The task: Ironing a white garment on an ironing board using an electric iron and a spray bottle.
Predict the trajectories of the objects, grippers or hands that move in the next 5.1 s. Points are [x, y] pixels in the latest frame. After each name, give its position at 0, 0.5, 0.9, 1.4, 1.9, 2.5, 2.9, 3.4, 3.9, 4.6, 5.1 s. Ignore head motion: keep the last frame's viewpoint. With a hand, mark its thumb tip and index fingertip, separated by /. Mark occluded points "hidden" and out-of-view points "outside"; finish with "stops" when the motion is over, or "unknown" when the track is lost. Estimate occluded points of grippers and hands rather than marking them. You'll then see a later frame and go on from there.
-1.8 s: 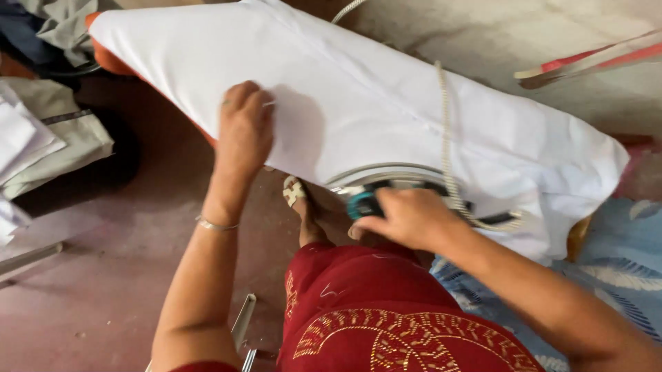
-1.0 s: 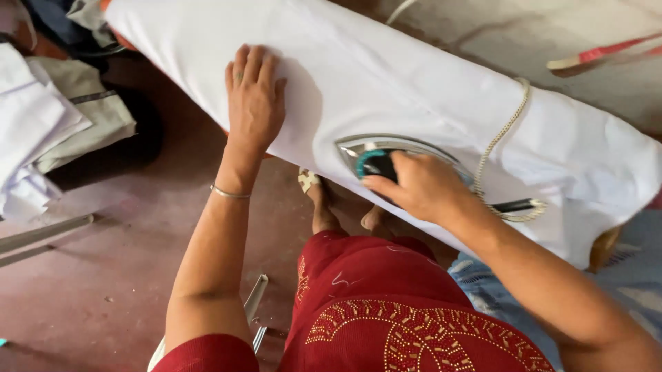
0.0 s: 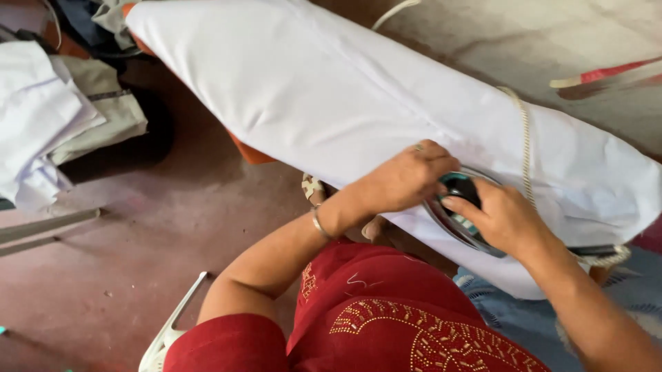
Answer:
black and teal electric iron: [471, 210] [368, 192] [469, 209] [555, 187] [391, 157] [424, 144] [236, 112] [442, 131] [237, 105] [494, 134] [411, 134]
white garment: [372, 119] [376, 119] [390, 122] [367, 144] [359, 138] [333, 136] [374, 155] [335, 137] [369, 165] [358, 136] [338, 133]
left hand: [447, 190]/[459, 165] [320, 73]/[297, 27] [341, 62]/[343, 62] [281, 190]/[286, 191] [259, 61]/[235, 41] [156, 144]/[151, 151] [184, 146]/[180, 149] [177, 115]/[167, 107] [188, 68]/[181, 68] outside [251, 34]/[253, 13]
right hand: [444, 198]/[464, 197] [326, 214]/[359, 201] [438, 215]/[463, 220] [548, 176]/[573, 186] [369, 180]/[398, 162] [416, 151]/[441, 146] [200, 109]/[250, 106] [437, 112]/[470, 128] [198, 89]/[246, 97] [494, 108]/[522, 134] [414, 122]/[448, 137]

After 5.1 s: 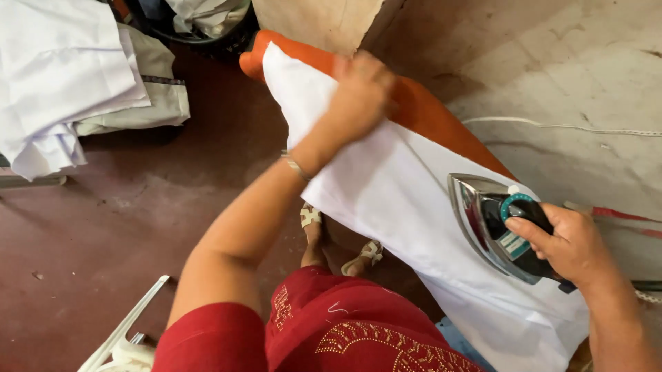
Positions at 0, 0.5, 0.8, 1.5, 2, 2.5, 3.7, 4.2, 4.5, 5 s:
black and teal electric iron: [504, 229] [483, 246] [464, 212] [402, 139] [376, 115] [463, 175] [583, 308] hidden hidden hidden
white garment: [424, 202] [425, 186] [411, 182] [360, 163] [360, 163] [377, 149] hidden outside outside outside
left hand: [375, 93]/[386, 77] [462, 99]/[463, 104] [345, 72]/[336, 43] [311, 71]/[292, 46] [331, 113]/[320, 97] [437, 220]/[435, 223] unknown
right hand: [513, 221]/[539, 244] [489, 241]/[511, 256] [458, 200]/[487, 221] [407, 86]/[425, 121] [370, 50]/[390, 81] [475, 123]/[484, 157] [602, 272]/[587, 287] unknown

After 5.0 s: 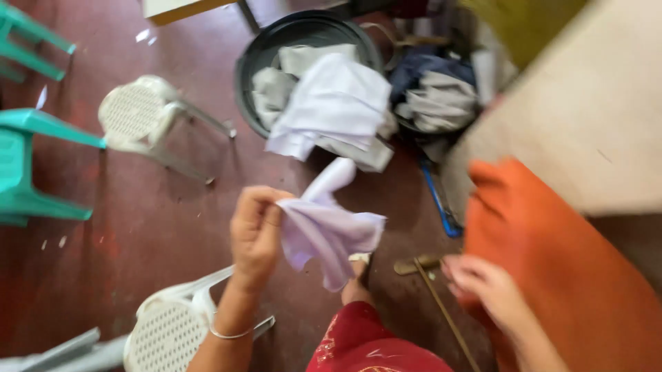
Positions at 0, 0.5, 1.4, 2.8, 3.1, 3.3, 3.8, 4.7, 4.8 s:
white garment: [326, 227] [311, 140] [322, 66] [407, 146] stops
white garment: [333, 105] [333, 105] [496, 155] hidden outside [593, 362] [605, 354] outside outside
left hand: [278, 204]/[283, 202] [283, 150]/[293, 158] outside unknown
right hand: [455, 279]/[448, 262] [405, 140]/[407, 133] [611, 156]/[626, 159] outside outside outside outside outside outside

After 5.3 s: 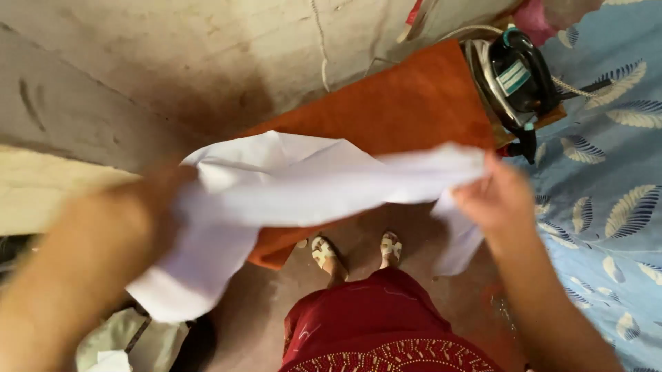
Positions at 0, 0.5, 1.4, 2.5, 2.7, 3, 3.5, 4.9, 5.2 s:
white garment: [290, 191] [295, 112] [303, 189] [310, 174] [304, 172] stops
red spray bottle: [514, 148] [514, 148] [514, 148] [514, 148] [518, 151] [523, 152] [557, 165] [510, 155] [494, 160]
left hand: [166, 216]/[189, 169] [99, 204]/[112, 206] [262, 312]/[251, 296] [451, 155]/[454, 141] [472, 154]/[480, 134] [464, 149]/[470, 124] [483, 156]/[477, 121] [461, 167]/[441, 136] [440, 171]/[418, 141]
right hand: [485, 156]/[474, 149] [518, 59]/[527, 34] [470, 154]/[469, 149] [505, 181]/[528, 167] [502, 160]/[512, 155] [515, 166]/[523, 160] [518, 164]/[527, 170] [466, 152]/[473, 155] [448, 158]/[454, 159]

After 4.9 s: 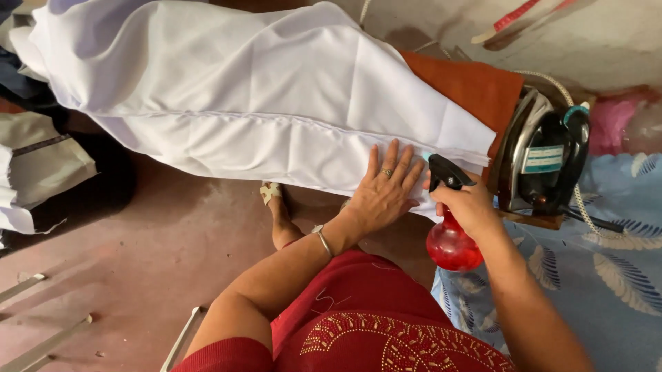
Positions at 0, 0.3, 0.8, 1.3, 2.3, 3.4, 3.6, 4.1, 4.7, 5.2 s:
white garment: [264, 98] [264, 98] [264, 98] [264, 98] [264, 98] [269, 101] [289, 105] [317, 119] [322, 111] [322, 111]
red spray bottle: [452, 227] [420, 222] [374, 213] [308, 206] [152, 182] [242, 184] [333, 201] [411, 213] [316, 198] [275, 175]
left hand: [417, 204]/[422, 161] [396, 193]/[396, 151] [369, 187]/[365, 144] [326, 178]/[314, 132] [250, 165]/[225, 118] [207, 166]/[180, 117] [260, 185]/[247, 139] [270, 178]/[251, 144] [284, 136]/[290, 118] [293, 142]/[285, 106]
right hand: [427, 193]/[429, 201] [402, 187]/[407, 192] [374, 182]/[374, 181] [328, 174]/[324, 169] [229, 156]/[222, 152] [292, 158]/[285, 135] [360, 163]/[360, 145] [421, 175]/[422, 163] [341, 179]/[335, 164] [312, 158]/[308, 150]

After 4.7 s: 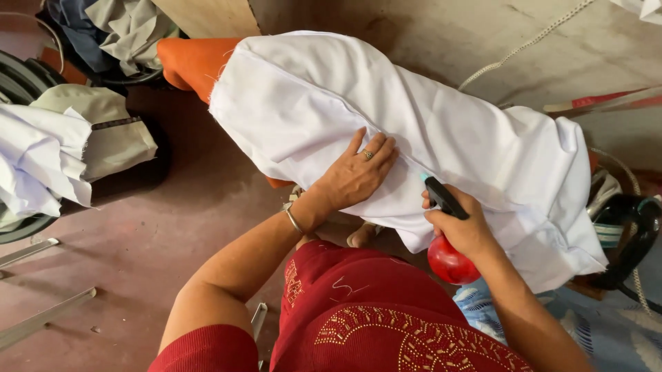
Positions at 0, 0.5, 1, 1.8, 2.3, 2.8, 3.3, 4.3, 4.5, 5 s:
red spray bottle: [451, 243] [435, 222] [417, 199] [391, 170] [376, 161] [367, 151] [344, 139] [324, 123] [323, 124] [320, 135]
left hand: [383, 166]/[393, 152] [386, 172]/[388, 139] [369, 163]/[368, 125] [359, 147]/[340, 102] [354, 150]/[336, 100] [347, 150]/[330, 95] [345, 152]/[332, 91] [330, 150]/[324, 86] [329, 150]/[323, 84] [323, 131]/[303, 78]
right hand: [428, 216]/[424, 200] [409, 193]/[404, 184] [388, 169]/[384, 166] [358, 146]/[355, 142] [346, 137]/[343, 132] [334, 129]/[332, 125] [308, 117]/[309, 116] [283, 102]/[286, 97] [282, 104]/[282, 98] [276, 106]/[271, 103]

